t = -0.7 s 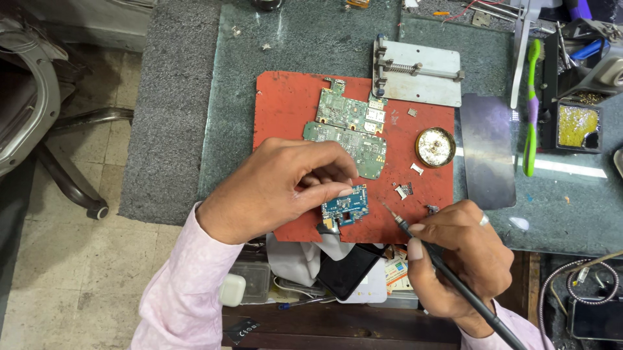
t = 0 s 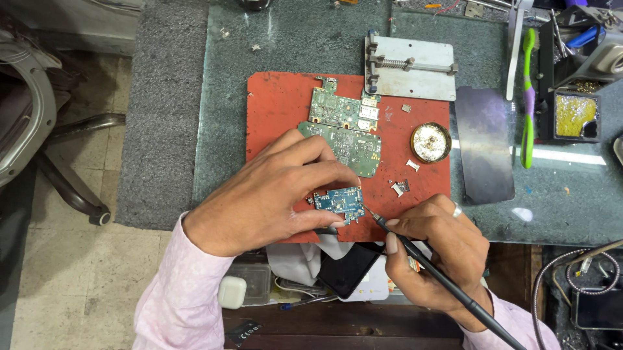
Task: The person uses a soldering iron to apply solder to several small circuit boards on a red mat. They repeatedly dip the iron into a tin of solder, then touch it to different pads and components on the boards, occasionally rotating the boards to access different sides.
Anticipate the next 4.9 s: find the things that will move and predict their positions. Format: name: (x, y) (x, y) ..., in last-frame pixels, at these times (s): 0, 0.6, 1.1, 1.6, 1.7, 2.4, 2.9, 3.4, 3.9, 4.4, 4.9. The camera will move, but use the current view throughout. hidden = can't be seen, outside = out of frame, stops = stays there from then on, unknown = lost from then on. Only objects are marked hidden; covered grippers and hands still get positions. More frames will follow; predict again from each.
black soldering iron: (444, 281) (429, 283) (434, 288) (434, 286) (433, 283) (433, 283) (434, 282) (435, 282) (435, 282) (434, 281) (430, 277)

